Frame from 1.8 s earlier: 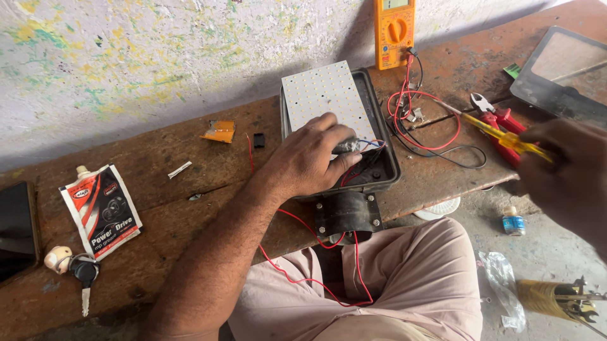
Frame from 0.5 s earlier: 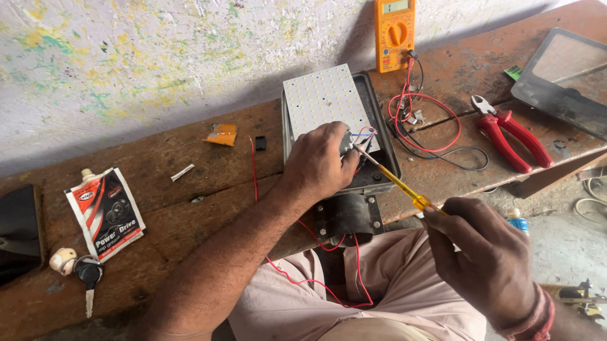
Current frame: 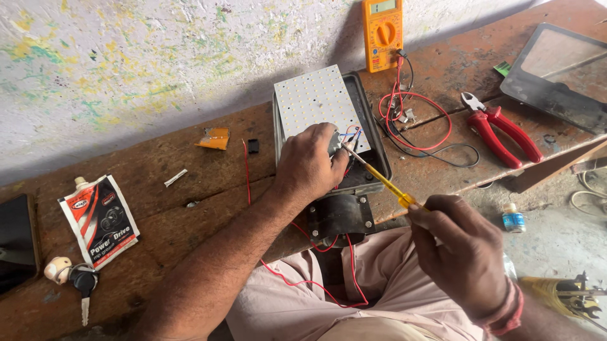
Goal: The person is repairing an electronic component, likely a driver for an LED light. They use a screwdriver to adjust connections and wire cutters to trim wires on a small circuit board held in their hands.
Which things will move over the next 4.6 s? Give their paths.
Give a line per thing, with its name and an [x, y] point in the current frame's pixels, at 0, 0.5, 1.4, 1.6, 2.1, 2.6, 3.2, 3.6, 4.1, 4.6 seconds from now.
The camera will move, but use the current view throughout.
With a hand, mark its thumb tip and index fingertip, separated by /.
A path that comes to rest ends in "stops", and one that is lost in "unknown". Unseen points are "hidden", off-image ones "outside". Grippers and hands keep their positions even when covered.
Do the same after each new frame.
yellow screwdriver: [394, 189] [391, 191] [391, 192] [388, 195] [387, 194] [380, 194] [449, 155] [442, 154] [432, 149] [432, 149]
small LED driver circuit board with wires: [335, 143] [333, 141] [335, 143] [333, 144] [334, 143] [335, 142] [341, 154] [340, 156] [348, 156] [345, 147]
left hand: [345, 147]/[333, 137] [344, 146]/[331, 133] [345, 147]/[331, 138] [346, 148]/[331, 138] [346, 148]/[331, 138] [348, 146]/[335, 136] [344, 131]/[353, 150] [350, 172]/[361, 133] [354, 173]/[354, 136] [346, 153]/[352, 138]
right hand: [414, 218]/[415, 210] [411, 220]/[416, 214] [411, 222]/[409, 217] [412, 223]/[410, 219] [405, 222]/[404, 217] [404, 220]/[401, 216] [465, 188]/[461, 178] [419, 159]/[430, 141] [369, 161]/[365, 143] [481, 148]/[507, 140]

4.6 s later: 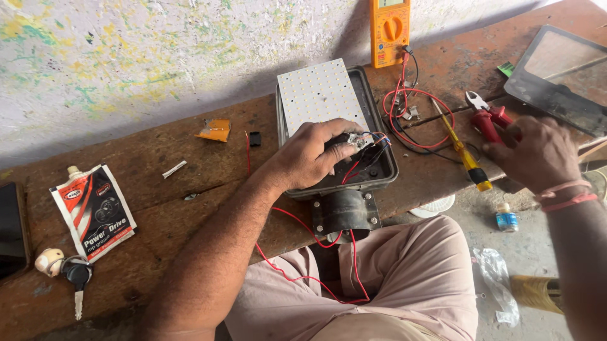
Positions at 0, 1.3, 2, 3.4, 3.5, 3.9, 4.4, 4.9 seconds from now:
red-handled wire cutters: [491, 120] [492, 123] [433, 166] [409, 165] [409, 165] [406, 168] [411, 155] [410, 154]
left hand: [354, 149]/[360, 133] [344, 150]/[357, 147] [347, 144]/[353, 146] [354, 150]/[357, 144] [354, 148]/[357, 144] [356, 145]/[358, 142] [353, 149]/[359, 144] [353, 142]/[359, 147]
right hand: [484, 148]/[509, 141] [480, 143]/[502, 125] [436, 184]/[428, 170] [428, 200]/[400, 172] [427, 195]/[402, 169] [413, 203]/[395, 175] [433, 179]/[422, 149] [431, 178]/[423, 145]

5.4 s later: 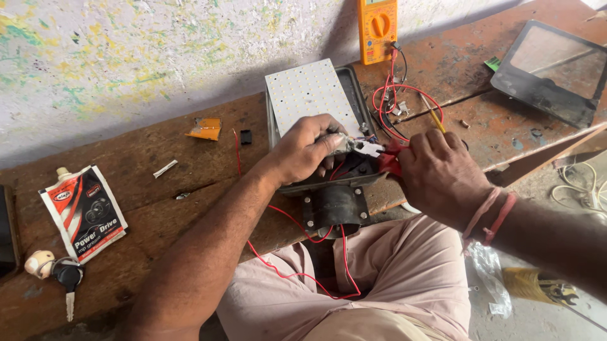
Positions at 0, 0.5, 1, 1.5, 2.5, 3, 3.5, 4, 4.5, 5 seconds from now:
red-handled wire cutters: [394, 157] [400, 147] [393, 148] [394, 157] [473, 121] [485, 122] stops
left hand: [342, 137]/[347, 139] [342, 139]/[349, 143] [340, 136]/[345, 143] [342, 138]/[345, 144] [341, 142]/[350, 134] [341, 156]/[337, 136] [351, 152]/[339, 131] [351, 155]/[345, 132] [344, 154]/[342, 134] [345, 152]/[340, 135]
right hand: [390, 177]/[402, 151] [420, 170]/[411, 139] [414, 181]/[406, 148] [390, 183]/[396, 159] [447, 120]/[458, 116] [358, 145]/[355, 138] [358, 130]/[354, 135] [363, 130]/[356, 140] [367, 152]/[358, 136] [357, 144]/[360, 140]

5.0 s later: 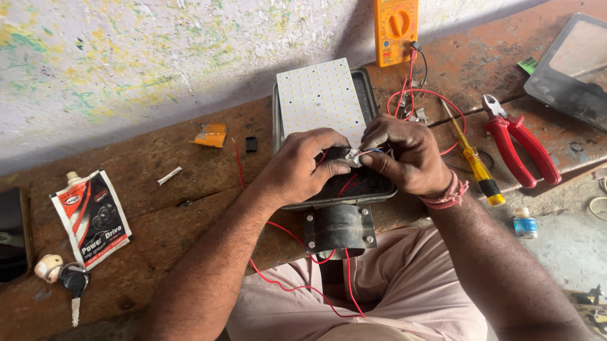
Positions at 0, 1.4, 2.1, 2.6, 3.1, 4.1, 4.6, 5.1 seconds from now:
left hand: [350, 168]/[345, 150] [345, 156]/[339, 150] [345, 161]/[343, 151] [345, 165]/[343, 147] [342, 165]/[340, 145] [351, 184]/[352, 152] [351, 175]/[348, 145] [345, 166]/[345, 140]
right hand: [364, 161]/[366, 156] [369, 169]/[378, 166] [372, 148]/[374, 158] [372, 148]/[374, 158] [364, 169]/[370, 164] [366, 169]/[369, 161] [363, 164]/[366, 159] [357, 160]/[366, 151]

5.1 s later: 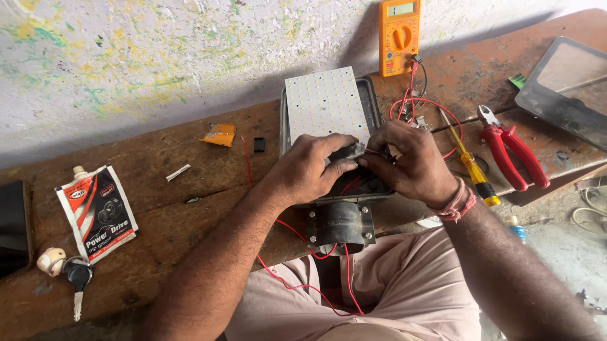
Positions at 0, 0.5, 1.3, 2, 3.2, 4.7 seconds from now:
left hand: [354, 166]/[354, 142] [353, 158]/[355, 144] [348, 139]/[347, 146] [339, 130]/[345, 146] [343, 134]/[355, 141] [344, 133]/[353, 148]
right hand: [365, 160]/[374, 152] [359, 165]/[370, 157] [352, 160]/[364, 160] [351, 163]/[348, 144] [347, 159]/[358, 146] [348, 156]/[358, 139]

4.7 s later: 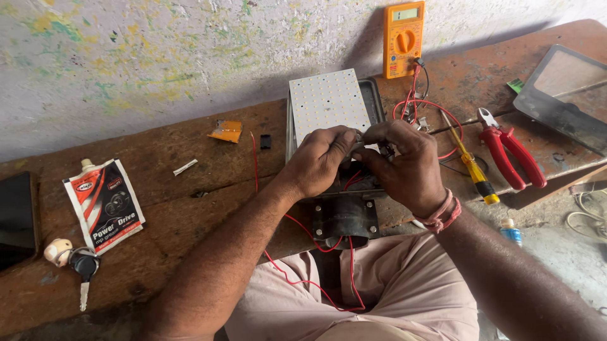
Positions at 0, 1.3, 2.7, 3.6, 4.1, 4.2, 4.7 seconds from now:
small LED driver circuit board with wires: [354, 143] [350, 145] [345, 155] [356, 154] [355, 152] [355, 153] [354, 147]
left hand: [354, 131]/[360, 146] [348, 126]/[352, 143] [343, 125]/[355, 143] [353, 163]/[359, 153] [351, 157]/[362, 147] [350, 158]/[363, 146] [345, 156]/[358, 132]
right hand: [357, 153]/[367, 137] [356, 167]/[358, 147] [437, 135]/[441, 132] [378, 148]/[374, 153] [424, 122]/[408, 118] [434, 124]/[418, 119] [423, 150]/[423, 142]

